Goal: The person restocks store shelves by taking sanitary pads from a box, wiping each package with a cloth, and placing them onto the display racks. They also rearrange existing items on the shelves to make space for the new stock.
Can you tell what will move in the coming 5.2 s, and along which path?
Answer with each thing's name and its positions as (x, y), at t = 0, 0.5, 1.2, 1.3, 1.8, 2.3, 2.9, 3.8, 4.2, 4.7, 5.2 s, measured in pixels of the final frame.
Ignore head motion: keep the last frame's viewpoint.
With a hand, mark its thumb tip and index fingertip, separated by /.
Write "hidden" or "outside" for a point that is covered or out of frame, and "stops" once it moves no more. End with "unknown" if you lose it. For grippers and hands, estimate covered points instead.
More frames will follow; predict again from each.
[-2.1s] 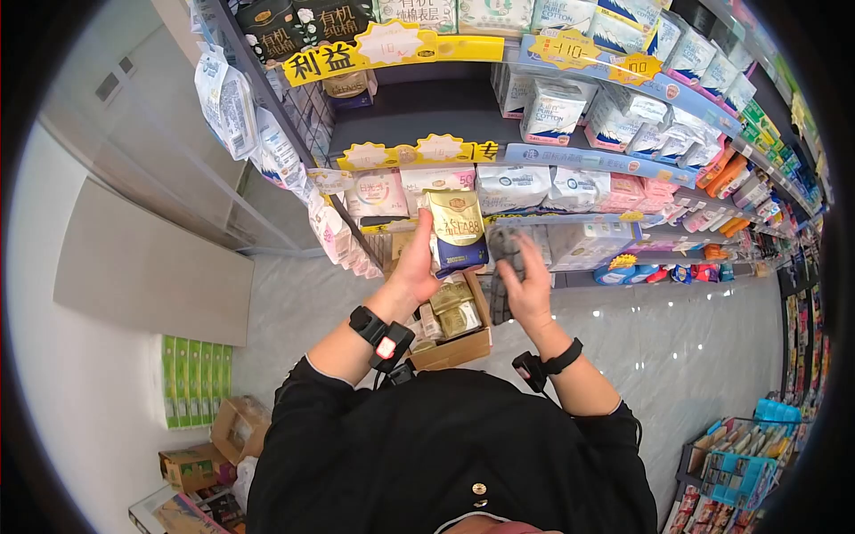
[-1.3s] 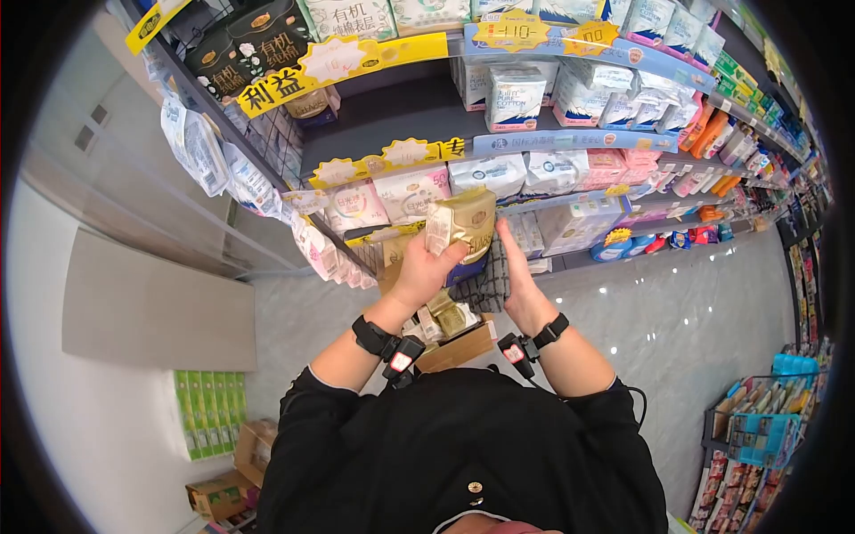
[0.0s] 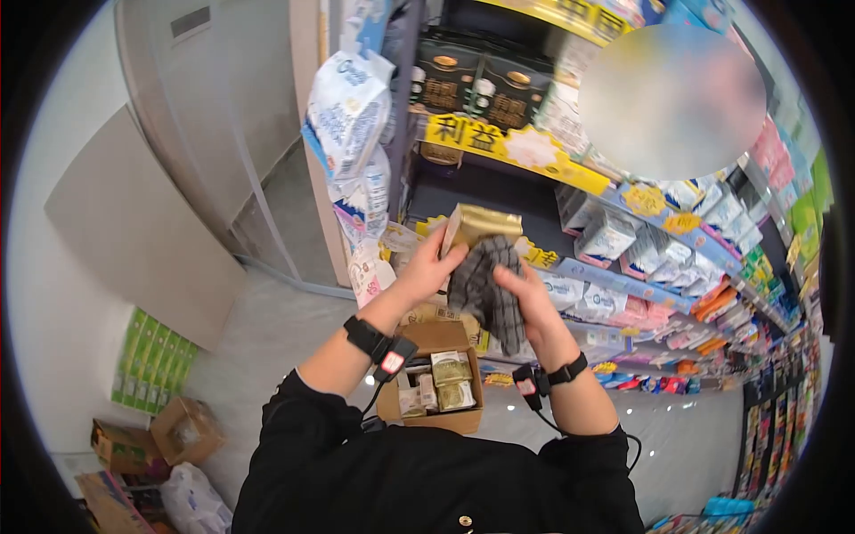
gray checkered cloth: (488, 287) (462, 192) (457, 199) (449, 196) (439, 190) (499, 342) (531, 476) (458, 332) (484, 326) (488, 315) (492, 329)
gold and navy pad pack: (481, 231) (458, 196) (433, 160) hidden hidden hidden hidden hidden (439, 165) stops
gold and white pad pack: (450, 367) (450, 367) (450, 367) (450, 367) (450, 367) (450, 367) (449, 368) (442, 353) (442, 332) (467, 342) (471, 347)
left hand: (467, 254)/(463, 229) (318, 317)/(323, 291) (299, 353)/(297, 338) (305, 356)/(304, 342) (303, 369)/(301, 357) (364, 365)/(363, 359) (447, 367)/(432, 367) (436, 332)/(459, 334) (434, 318)/(442, 317) (464, 365)/(482, 325) (471, 365)/(480, 330)
right hand: (497, 268)/(492, 251) (467, 163)/(459, 162) (448, 170)/(442, 174) (436, 176)/(431, 183) (424, 162)/(427, 159) (505, 324)/(499, 324) (532, 463)/(530, 469) (456, 353)/(456, 324) (480, 340)/(485, 311) (492, 306)/(485, 306) (489, 320)/(482, 314)

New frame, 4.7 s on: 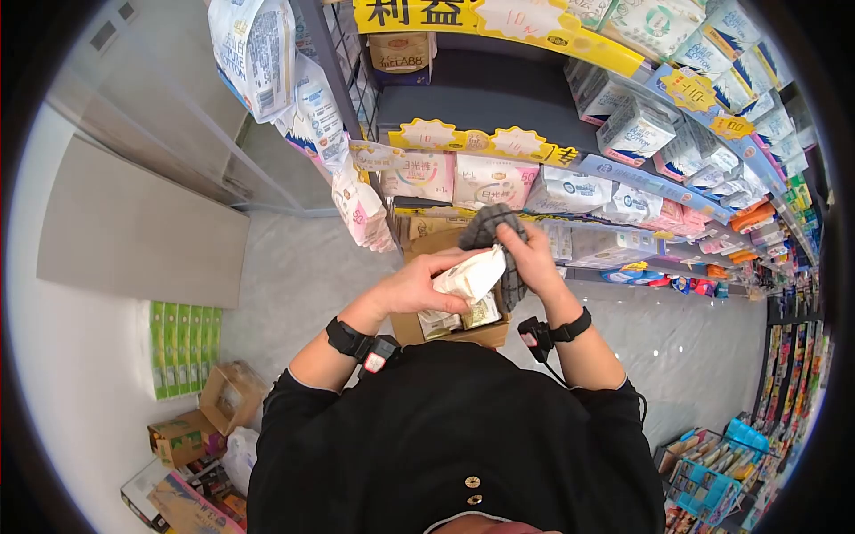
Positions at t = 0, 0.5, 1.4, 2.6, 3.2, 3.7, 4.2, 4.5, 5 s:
gray checkered cloth: (496, 238) (503, 256) (491, 258) (538, 228) (523, 232) (557, 207) (564, 271) (570, 284) (570, 287)
gold and white pad pack: (472, 276) (480, 281) hidden (494, 241) (498, 267) (495, 198) (407, 55) (429, 57) (407, 53)
left hand: (468, 314)/(487, 255) (479, 308)/(487, 261) (444, 227)/(484, 221) (484, 258)/(448, 208) (488, 272)/(494, 228) (482, 234)/(463, 161) (433, 73)/(373, 50) (441, 85)/(388, 32) (425, 86)/(436, 48)
right hand: (499, 226)/(491, 225) (497, 246)/(488, 236) (475, 316)/(494, 262) (530, 213)/(504, 204) (505, 240)/(508, 205) (546, 206)/(551, 179) (564, 269)/(570, 251) (568, 282)/(574, 263) (566, 284)/(572, 266)

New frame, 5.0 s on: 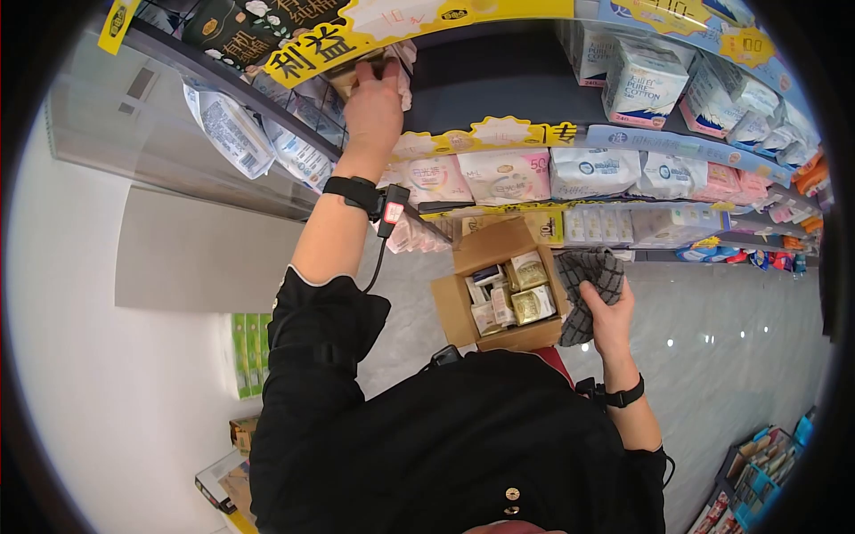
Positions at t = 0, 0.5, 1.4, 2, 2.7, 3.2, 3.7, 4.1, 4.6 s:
gray checkered cloth: (589, 287) (603, 293) (600, 300) (602, 307) (638, 345) (626, 329) (634, 363) (644, 369) (526, 283)
left hand: (396, 98)/(390, 60) (390, 104)/(383, 100) (391, 92)/(384, 98) (398, 101)/(389, 97) (408, 63)/(403, 55) (423, 130)/(435, 114) (525, 308)/(517, 307) (531, 308)/(521, 309) (522, 296)/(518, 275)
right hand: (583, 285)/(591, 262) (602, 288)/(610, 271) (601, 295)/(607, 278) (600, 303)/(607, 286) (641, 338)/(647, 327) (624, 324)/(630, 311) (629, 359)/(637, 348) (639, 365)/(646, 356) (527, 317)/(527, 273)

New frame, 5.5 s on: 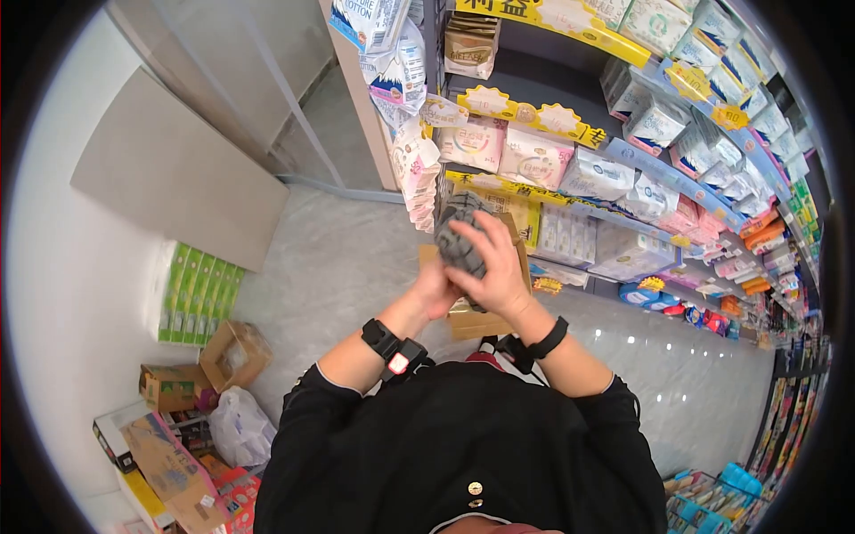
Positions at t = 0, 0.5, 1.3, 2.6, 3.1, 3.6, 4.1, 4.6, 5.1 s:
gray checkered cloth: (462, 234) (506, 266) (606, 247) (575, 210) (568, 238) (548, 212) (600, 257) (616, 275) (609, 286)
gold and white pad pack: hidden (484, 259) (568, 230) (574, 238) (547, 215) (591, 247) (593, 211) (526, 53) (493, 44)
left hand: (446, 235)/(472, 233) (500, 308)/(472, 220) (572, 257)/(539, 205) (579, 270)/(564, 225) (555, 228)/(521, 191) (601, 280)/(593, 210) (589, 236)/(565, 171) (522, 72)/(483, 29) (498, 72)/(469, 33)
right hand: (454, 269)/(457, 224) (502, 234)/(487, 237) (605, 255)/(601, 228) (599, 193)/(565, 195) (578, 199)/(548, 203) (579, 211)/(543, 227) (600, 221)/(579, 223) (621, 254)/(607, 255) (618, 265)/(609, 268)

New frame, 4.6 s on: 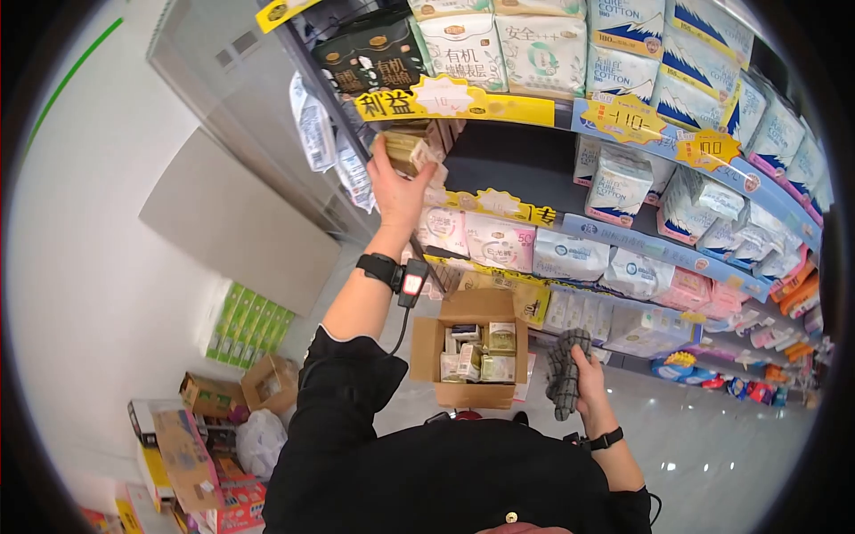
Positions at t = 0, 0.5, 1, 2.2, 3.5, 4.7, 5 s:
gray checkered cloth: (568, 370) (566, 379) (569, 385) (573, 400) (575, 439) (569, 429) (564, 414)
gold and navy pad pack: (450, 367) (450, 367) (450, 367) (450, 367) (446, 358) (464, 336) (466, 328)
left hand: (433, 167)/(383, 136) (430, 165)/(391, 134) (424, 170)/(422, 136) (416, 175)/(416, 172) (459, 360)/(453, 353) (459, 353)/(446, 327) (448, 339)/(445, 317)
right hand: (575, 347)/(565, 346) (579, 358)/(572, 359) (579, 365)/(576, 362) (577, 384)/(578, 379) (569, 423)/(572, 425) (562, 416)/(570, 414) (556, 399)/(567, 392)

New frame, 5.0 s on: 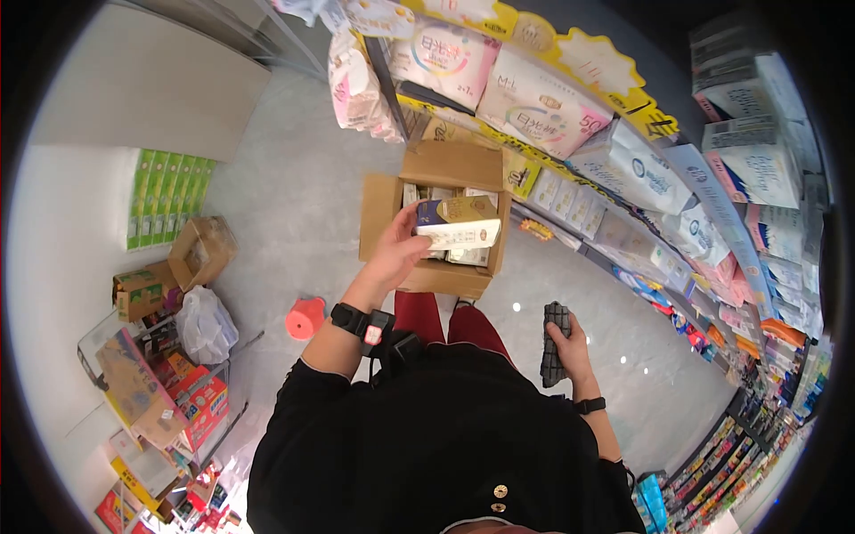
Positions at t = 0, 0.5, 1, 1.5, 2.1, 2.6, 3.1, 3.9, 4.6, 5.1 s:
gray checkered cloth: (554, 343) (564, 331) (570, 335) (570, 308) (594, 297) (603, 281) (524, 302) (589, 323) (614, 326) (616, 306)
gold and navy pad pack: (457, 223) (429, 215) (464, 254) (551, 333) (529, 322) (536, 299) (522, 264) (579, 309) (528, 308) (548, 349)
left hand: (432, 243)/(425, 200) (371, 229)/(426, 205) (409, 266)/(441, 228) (503, 349)/(497, 316) (474, 272)/(508, 235) (510, 276)/(534, 247) (449, 201)/(526, 194) (546, 328)/(530, 217) (523, 297)/(520, 251) (523, 334)/(522, 272)
right hand: (550, 326)/(559, 312) (557, 317)/(568, 296) (567, 319)/(567, 305) (600, 286)/(570, 271) (572, 301)/(579, 249) (579, 280)/(609, 224) (523, 336)/(508, 327) (577, 312)/(594, 264) (568, 351)/(633, 294) (621, 302)/(615, 267)

